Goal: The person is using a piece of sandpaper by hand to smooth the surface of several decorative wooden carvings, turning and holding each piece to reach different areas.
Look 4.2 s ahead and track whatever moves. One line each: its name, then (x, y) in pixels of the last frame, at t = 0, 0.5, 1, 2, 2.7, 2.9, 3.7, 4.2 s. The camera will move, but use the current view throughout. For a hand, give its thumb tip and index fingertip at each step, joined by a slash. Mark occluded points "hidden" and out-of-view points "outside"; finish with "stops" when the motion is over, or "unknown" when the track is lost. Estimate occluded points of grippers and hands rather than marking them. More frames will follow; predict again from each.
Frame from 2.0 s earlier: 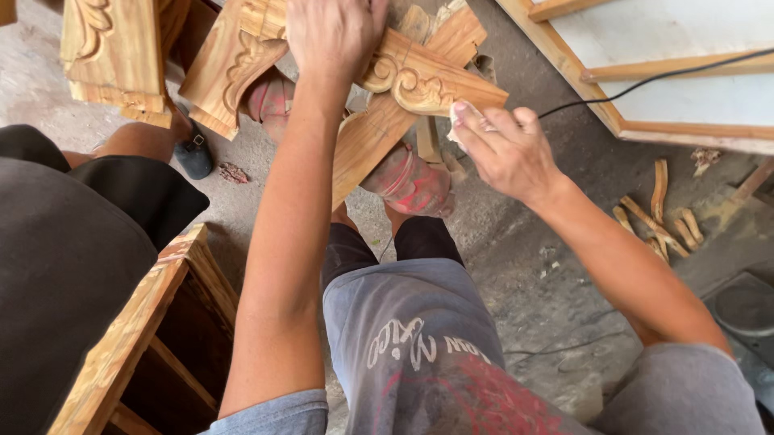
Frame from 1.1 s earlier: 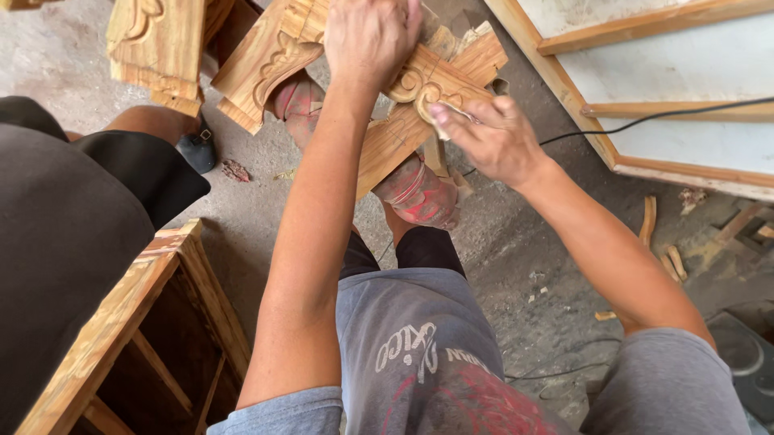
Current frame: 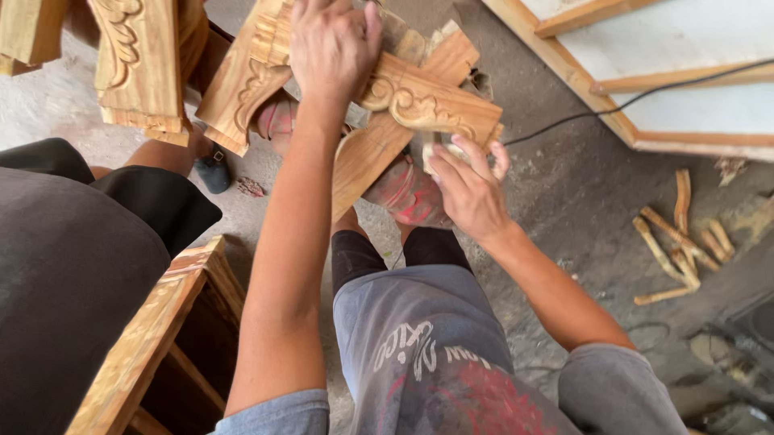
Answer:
small folded piece of sandpaper: (438, 157) (533, 178) (473, 68) (445, 67) (451, 62) (450, 51) (480, 67) (434, 84)
scroll-carved wooden rail: (377, 82) (407, 93) (385, 78) (390, 67) (388, 63) (390, 57) (390, 52) (393, 51)
left hand: (372, 3)/(355, 43) (385, 55)/(352, 76) (395, 85)/(366, 53) (390, 60)/(368, 35) (391, 57)/(369, 29) (391, 53)/(367, 24) (392, 44)/(370, 19) (393, 41)/(371, 14)
right hand: (436, 172)/(431, 157) (534, 183)/(541, 159) (434, 72)/(445, 41) (414, 74)/(430, 40) (425, 36)/(449, 5) (412, 54)/(432, 24) (438, 81)/(464, 49) (418, 66)/(440, 43)

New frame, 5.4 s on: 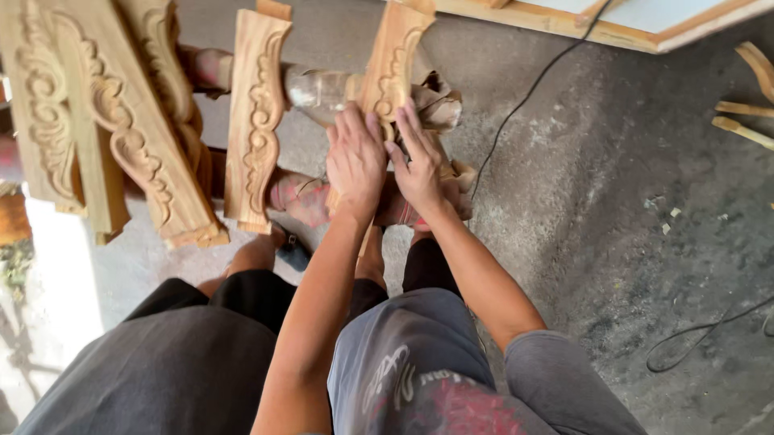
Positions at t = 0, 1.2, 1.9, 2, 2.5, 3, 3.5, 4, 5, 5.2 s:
small folded piece of sandpaper: (408, 130) (424, 196) (410, 109) (413, 73) (401, 119) (375, 96) (382, 126) (389, 101) (386, 105) (377, 111)
scroll-carved wooden rail: (377, 115) (367, 122) (365, 126) stops
left hand: (374, 118)/(359, 114) (414, 204)/(406, 191) (365, 122)/(342, 113) (364, 124)/(343, 113) (360, 122)/(344, 116) (365, 121)/(352, 117) (361, 117)/(347, 116) (362, 119)/(350, 117) (347, 108)/(342, 101) (349, 113)/(348, 109)
right hand: (392, 143)/(402, 111) (427, 202)/(412, 181) (382, 103)/(384, 79) (385, 88)/(387, 61) (388, 125)/(383, 99) (378, 121)/(368, 94) (395, 123)/(395, 111) (387, 125)/(387, 114) (389, 133)/(391, 125) (385, 120)/(386, 117)

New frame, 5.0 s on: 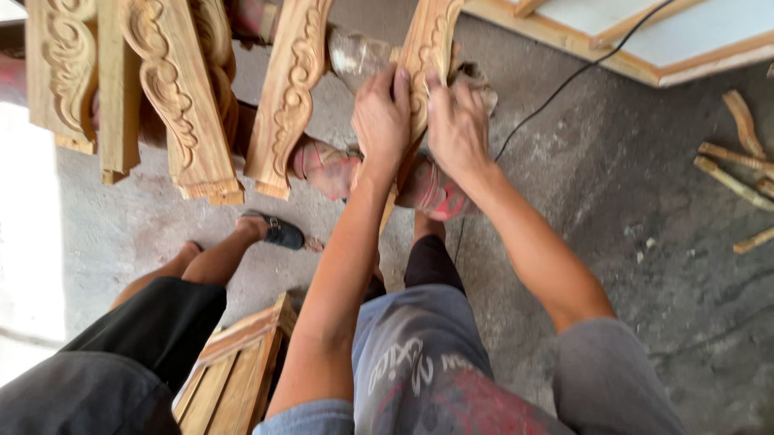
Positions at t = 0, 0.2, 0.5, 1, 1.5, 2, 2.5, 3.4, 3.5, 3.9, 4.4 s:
small folded piece of sandpaper: (441, 75) (434, 79) (432, 107) (416, 137) (477, 181) (492, 167) (498, 154) (429, 120) (473, 86) (505, 108) (419, 106)
scroll-carved wooden rail: (414, 94) (411, 93) (419, 99) (431, 98) (435, 98) (365, 87) (240, 117) stops
scroll-carved wooden rail: (177, 66) (177, 66) (177, 66) (177, 66) (177, 66) (177, 66) (135, 47) (401, 116) (398, 129) (356, 108) (344, 110)
left hand: (402, 72)/(394, 66) (401, 79)/(397, 77) (406, 79)/(395, 78) (413, 70)/(398, 74) (423, 101)/(392, 74) (365, 124)/(316, 74) (213, 96)/(107, 77) (424, 144)/(385, 109) (426, 152)/(388, 115) (361, 114)/(378, 79) (359, 98)/(355, 83)
right hand: (440, 105)/(443, 97) (441, 90)/(442, 87) (438, 122)/(439, 124) (429, 128)/(435, 119) (470, 181)/(468, 165) (489, 166)/(484, 150) (494, 156)/(492, 140) (424, 131)/(420, 115) (465, 93)/(456, 73) (497, 118)/(485, 99) (413, 128)/(407, 109)

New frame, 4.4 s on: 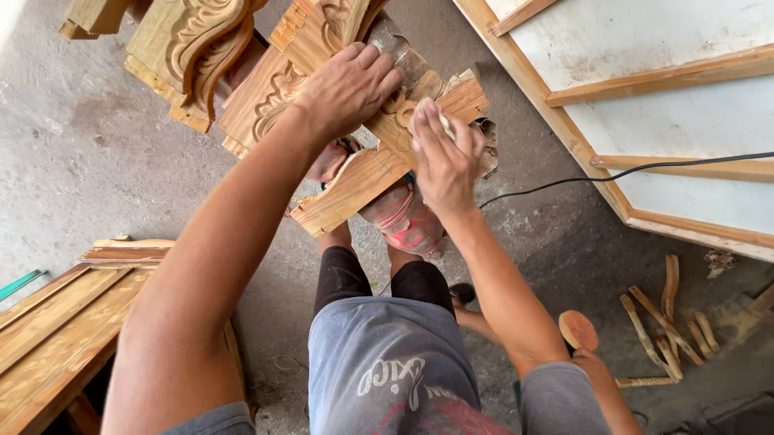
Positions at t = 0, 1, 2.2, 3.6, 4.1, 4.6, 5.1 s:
small folded piece of sandpaper: (435, 123) (509, 189) (453, 155) (383, 113) (378, 103) (370, 138) (341, 111)
scroll-carved wooden rail: (369, 94) (435, 127) (343, 131) (282, 98) (246, 113) (236, 108) (234, 107)
left hand: (381, 86)/(383, 70) (214, 17)/outside (385, 150)/(372, 82) (360, 72)/(349, 89) (335, 58)/(323, 39) (329, 50)/(319, 29) (328, 48)/(317, 27)
right hand: (420, 141)/(422, 120) (462, 205)/(493, 180) (420, 186)/(436, 153) (387, 141)/(378, 122) (376, 129)/(370, 106) (366, 154)/(363, 135) (352, 136)/(344, 104)

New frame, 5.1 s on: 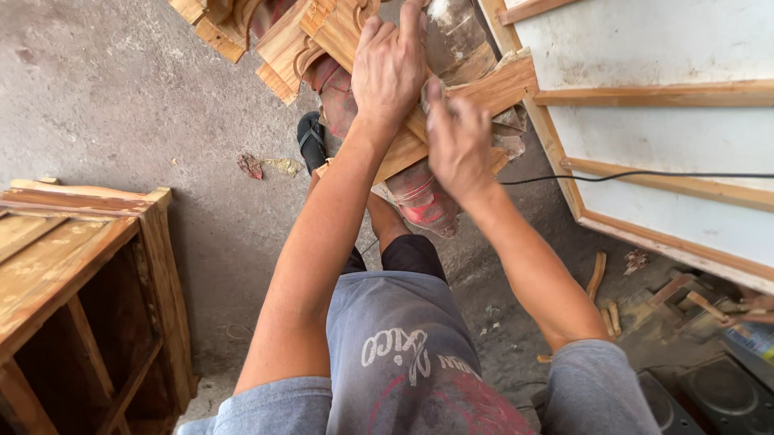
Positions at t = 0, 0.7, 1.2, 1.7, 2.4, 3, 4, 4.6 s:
small folded piece of sandpaper: (432, 97) (448, 131) (459, 129) (454, 112) (453, 109) (473, 116) (470, 129) (484, 144)
scroll-carved wooden rail: (399, 82) (398, 92) (396, 94) (399, 77) (404, 68) (406, 88) stops
left hand: (418, 26)/(415, 1) (415, 33)/(413, 15) (416, 31)/(413, 18) (428, 30)/(417, 16) (430, 17)/(419, 10) (430, 23)/(417, 30) stops
right hand: (437, 123)/(438, 90) (436, 148)/(426, 126) (455, 138)/(450, 115) (445, 138)/(447, 108) (448, 138)/(453, 113) (459, 136)/(461, 113) (464, 138)/(452, 114) (473, 163)/(472, 138)

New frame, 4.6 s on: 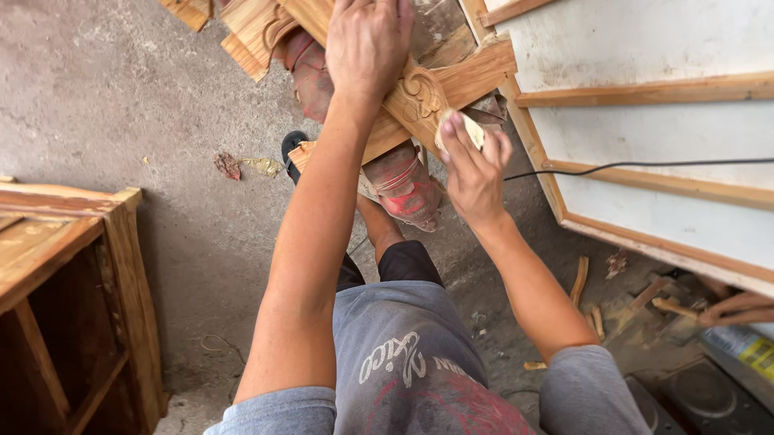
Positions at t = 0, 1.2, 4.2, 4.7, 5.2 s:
small folded piece of sandpaper: (463, 129) (446, 83) (437, 87) (429, 100) (433, 94)
scroll-carved wooden rail: (387, 63) (381, 63) (392, 51) (393, 46) (393, 40)
left hand: outside/(393, 9) outside outside unknown
right hand: (452, 150)/(451, 123) (431, 113)/(431, 84) (431, 104)/(415, 85) (414, 118)/(407, 86) (415, 107)/(412, 78)

